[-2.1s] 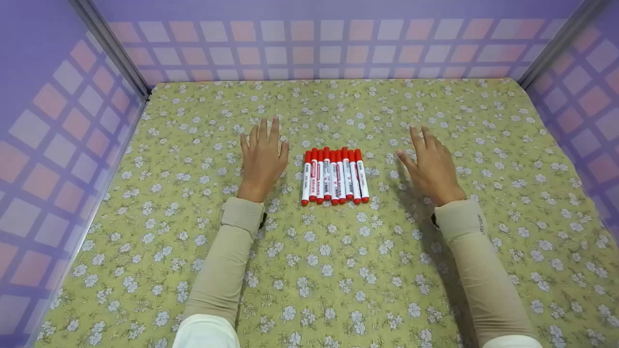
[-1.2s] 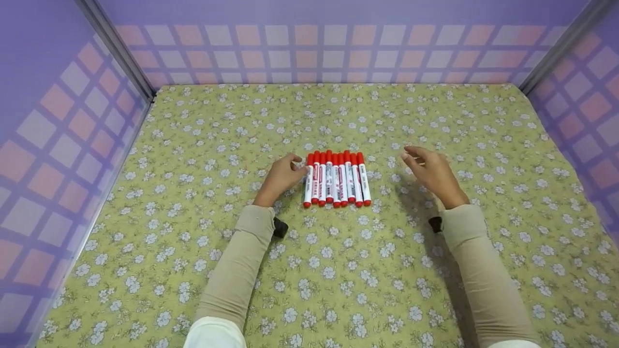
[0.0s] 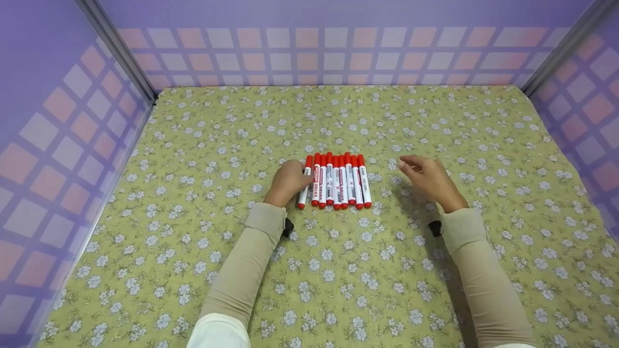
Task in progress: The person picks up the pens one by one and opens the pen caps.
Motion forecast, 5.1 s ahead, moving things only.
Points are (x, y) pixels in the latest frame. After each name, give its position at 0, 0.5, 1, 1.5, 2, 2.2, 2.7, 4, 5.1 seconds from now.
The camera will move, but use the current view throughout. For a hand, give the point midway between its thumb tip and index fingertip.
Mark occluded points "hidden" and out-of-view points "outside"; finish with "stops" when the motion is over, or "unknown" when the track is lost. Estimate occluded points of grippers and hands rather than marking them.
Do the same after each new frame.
white marker with red end: (305, 186) (301, 183) (297, 176) (309, 165) (326, 167) (331, 166) (338, 169) stops
red marker cap: (309, 161) (309, 161) (312, 155) (330, 154) (347, 161) (353, 163) (360, 167) (362, 171) (365, 171)
left hand: (308, 176) (304, 174) (304, 162) (317, 155) (332, 161) (337, 163) (344, 166) (349, 172) (344, 172)
right hand: (395, 158) (394, 159) (392, 159) (386, 160) (370, 163) (364, 164) (355, 166) (354, 170) (356, 171)

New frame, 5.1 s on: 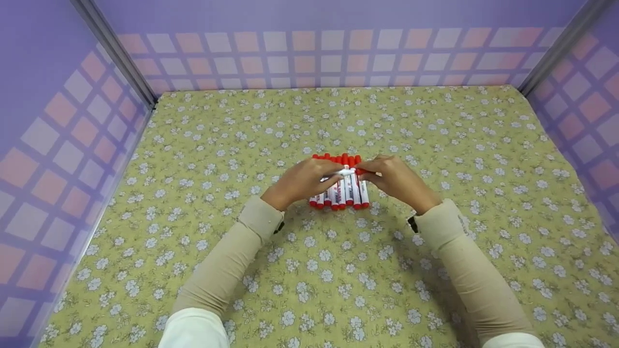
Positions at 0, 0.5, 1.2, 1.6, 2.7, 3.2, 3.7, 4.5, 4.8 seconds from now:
white marker with red end: (335, 174) (313, 166) (274, 153) (253, 153) (206, 164) (202, 175) stops
red marker cap: (362, 171) (364, 169) (364, 167) (363, 167) (362, 173) (362, 175) (363, 177) (372, 171) (378, 166)
left hand: (340, 173) (323, 161) (283, 145) (260, 144) (212, 156) (206, 160) (207, 164) (203, 157) (215, 154)
right hand: (353, 171) (356, 168) (356, 166) (355, 166) (354, 172) (354, 174) (355, 175) (363, 172) (370, 165)

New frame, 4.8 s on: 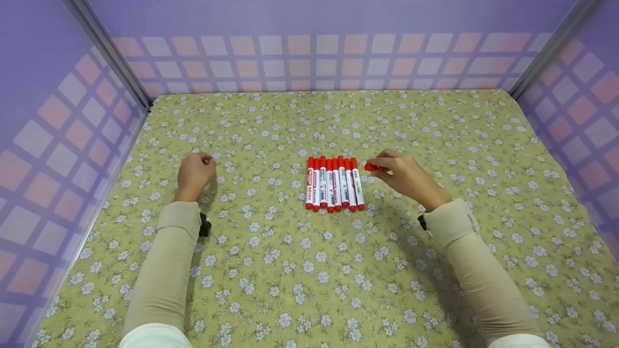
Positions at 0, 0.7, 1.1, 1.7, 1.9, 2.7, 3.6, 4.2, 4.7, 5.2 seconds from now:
red marker cap: (373, 167) (403, 152) (421, 150) (446, 152) (451, 155) (452, 168) stops
left hand: (211, 156) (265, 164) (302, 184) (330, 211) (333, 214) (337, 225) (336, 220) (326, 200) (311, 179) (305, 177)
right hand: (365, 167) (395, 152) (414, 149) (439, 151) (443, 154) (446, 165) (447, 163) (447, 157) (436, 159) (423, 162)

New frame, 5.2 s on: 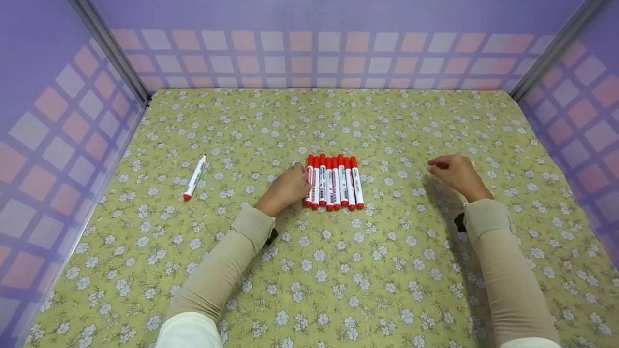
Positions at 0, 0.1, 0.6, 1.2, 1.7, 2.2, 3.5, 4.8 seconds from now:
white marker with red end: (309, 182) (310, 182) (308, 183) (303, 180) (302, 181) (303, 178) (325, 168) (337, 174)
red marker cap: (310, 160) (310, 160) (309, 160) (311, 159) (309, 160) (314, 159) (347, 162) (356, 172)
left hand: (305, 175) (306, 175) (307, 175) (305, 176) (304, 177) (303, 174) (328, 165) (342, 172)
right hand: (423, 162) (421, 163) (411, 164) (407, 165) (403, 165) (400, 164) (369, 161) (345, 172)

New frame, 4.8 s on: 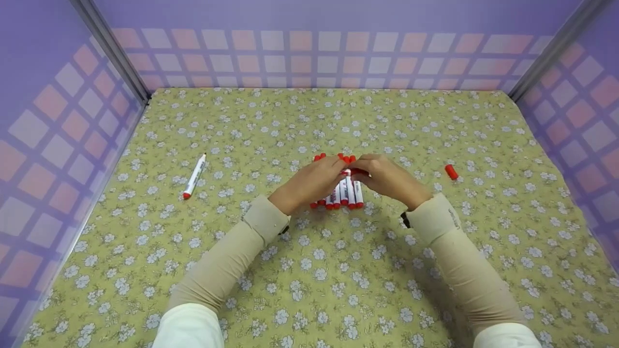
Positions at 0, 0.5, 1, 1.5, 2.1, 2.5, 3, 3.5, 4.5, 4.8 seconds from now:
white marker with red end: (338, 172) (339, 174) (340, 173) (340, 174) (339, 174) (340, 175) (337, 176) (336, 176) (315, 170) (308, 166)
left hand: (342, 171) (341, 177) (340, 177) (343, 175) (345, 176) (344, 178) (345, 174) (343, 174) (326, 167) (317, 166)

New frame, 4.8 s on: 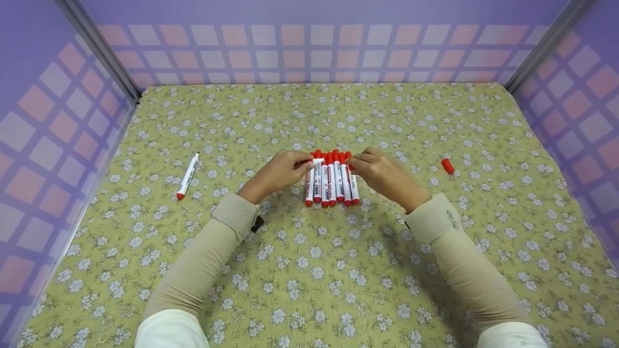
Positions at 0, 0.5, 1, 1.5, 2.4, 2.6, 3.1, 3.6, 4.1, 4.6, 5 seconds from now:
white marker with red end: (303, 163) (292, 158) (278, 155) (260, 150) (220, 149) (213, 149) (193, 161) (185, 167) (182, 171) stops
left hand: (312, 164) (301, 156) (286, 151) (268, 145) (226, 141) (218, 141) (195, 145) (186, 153) (181, 160) stops

